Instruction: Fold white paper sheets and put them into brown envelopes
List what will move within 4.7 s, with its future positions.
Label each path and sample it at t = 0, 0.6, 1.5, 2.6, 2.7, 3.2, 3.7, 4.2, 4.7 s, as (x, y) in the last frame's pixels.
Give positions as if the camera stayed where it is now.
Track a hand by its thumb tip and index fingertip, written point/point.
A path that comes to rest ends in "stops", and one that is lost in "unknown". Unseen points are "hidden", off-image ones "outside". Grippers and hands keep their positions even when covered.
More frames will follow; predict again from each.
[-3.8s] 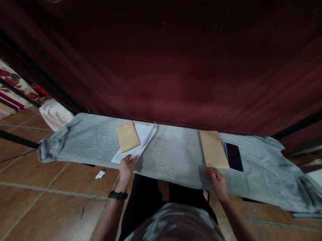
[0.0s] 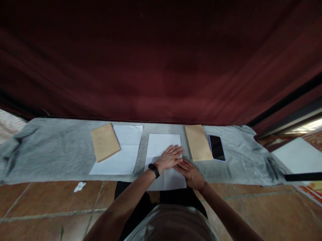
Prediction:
white paper sheet: (165, 159) (165, 158) (165, 157) (165, 151) stops
left hand: (181, 160)/(184, 152) (163, 156)/(165, 146) (146, 184)/(155, 174) (153, 153)/(152, 152) (153, 150)/(153, 150) (150, 154)/(149, 156) stops
right hand: (181, 178)/(172, 167) (179, 178)/(173, 167) (185, 174)/(174, 170) (181, 156)/(181, 159) (181, 153)/(180, 155) (180, 151)/(181, 152) (180, 152)/(182, 153) (179, 150)/(181, 149) (168, 155)/(170, 146)

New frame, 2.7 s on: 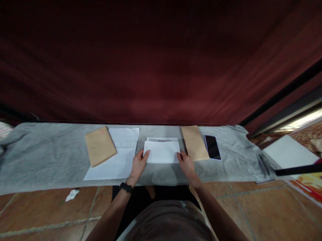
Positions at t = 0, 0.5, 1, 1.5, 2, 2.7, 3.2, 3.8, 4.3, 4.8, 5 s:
left hand: (150, 152)/(150, 153) (147, 156)/(147, 158) (147, 157)/(146, 162) (147, 156)/(145, 160) (147, 157)/(145, 160) (146, 156)/(145, 159) (147, 157)/(144, 154) (161, 164)/(160, 154) (161, 164)/(159, 154) (157, 164)/(156, 154) (153, 165)/(151, 155)
right hand: (178, 154)/(178, 157) (177, 152)/(178, 153) (177, 154)/(179, 154) (176, 152)/(178, 150) (165, 157)/(167, 148) (161, 161)/(163, 152) (162, 161)/(162, 152) (163, 161)/(163, 152) (173, 160)/(175, 151) (165, 163)/(166, 154) (171, 163)/(172, 153)

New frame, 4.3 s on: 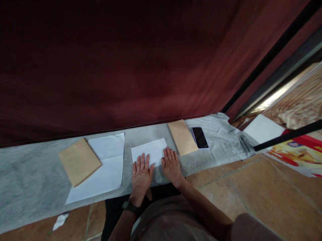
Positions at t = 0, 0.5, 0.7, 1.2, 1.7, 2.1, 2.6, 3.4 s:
left hand: (152, 166)/(148, 156) (148, 167)/(146, 157) (143, 169)/(140, 159) (158, 174)/(158, 163) (151, 173)/(152, 163) (147, 174)/(144, 161) (153, 179)/(154, 169) (154, 180)/(154, 169)
right hand: (163, 159)/(164, 150) (156, 164)/(155, 154) (162, 162)/(161, 152) (158, 150)/(157, 144) (158, 145)/(157, 145) (163, 152)/(163, 154) (155, 161)/(152, 156) (150, 144)/(149, 136)

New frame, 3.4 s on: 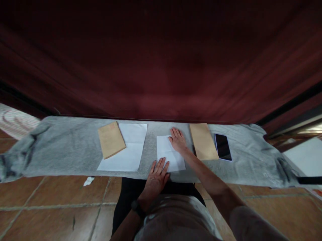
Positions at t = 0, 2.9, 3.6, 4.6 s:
left hand: (167, 174)/(169, 164) (168, 163)/(166, 153) (165, 153)/(166, 145) (166, 181)/(168, 169)
right hand: (169, 139)/(170, 132) (196, 187)/(196, 188) (177, 168)/(174, 158) (170, 146)/(168, 139)

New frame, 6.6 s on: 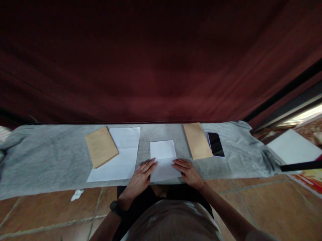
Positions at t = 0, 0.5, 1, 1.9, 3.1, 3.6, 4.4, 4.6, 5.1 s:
white paper sheet: (164, 160) (164, 156) (163, 152) (166, 155) (162, 153) (166, 153) stops
left hand: (147, 176)/(158, 165) (153, 169)/(158, 164) (155, 158)/(154, 159) (154, 164)/(156, 161) (163, 164)/(160, 165) (169, 165)/(169, 162) (166, 157)/(168, 149) (165, 155)/(167, 147) (164, 155)/(164, 145)
right hand: (182, 174)/(171, 167) (176, 166)/(172, 164) (175, 155)/(174, 157) (178, 159)/(174, 158) (169, 158)/(167, 150) (168, 161)/(165, 154) (170, 160)/(167, 152) (170, 156)/(168, 149) (169, 151)/(170, 143)

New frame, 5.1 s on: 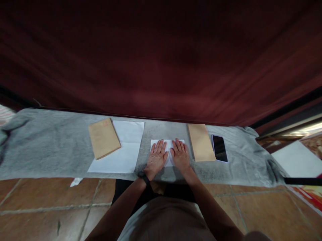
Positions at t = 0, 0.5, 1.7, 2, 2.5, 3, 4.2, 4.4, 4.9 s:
left hand: (167, 153)/(167, 144) (175, 161)/(175, 152) (166, 157)/(169, 148) (168, 147)/(170, 140) (164, 166)/(166, 156) (162, 165)/(164, 155) (169, 155)/(170, 145) (163, 151)/(163, 141) (162, 166)/(162, 155)
right hand: (172, 150)/(173, 142) (175, 152)/(175, 143) (170, 172)/(167, 163) (168, 173)/(167, 162) (170, 172)/(170, 160) (167, 162)/(166, 152) (170, 176)/(168, 165) (171, 176)/(168, 165) (174, 175)/(175, 162)

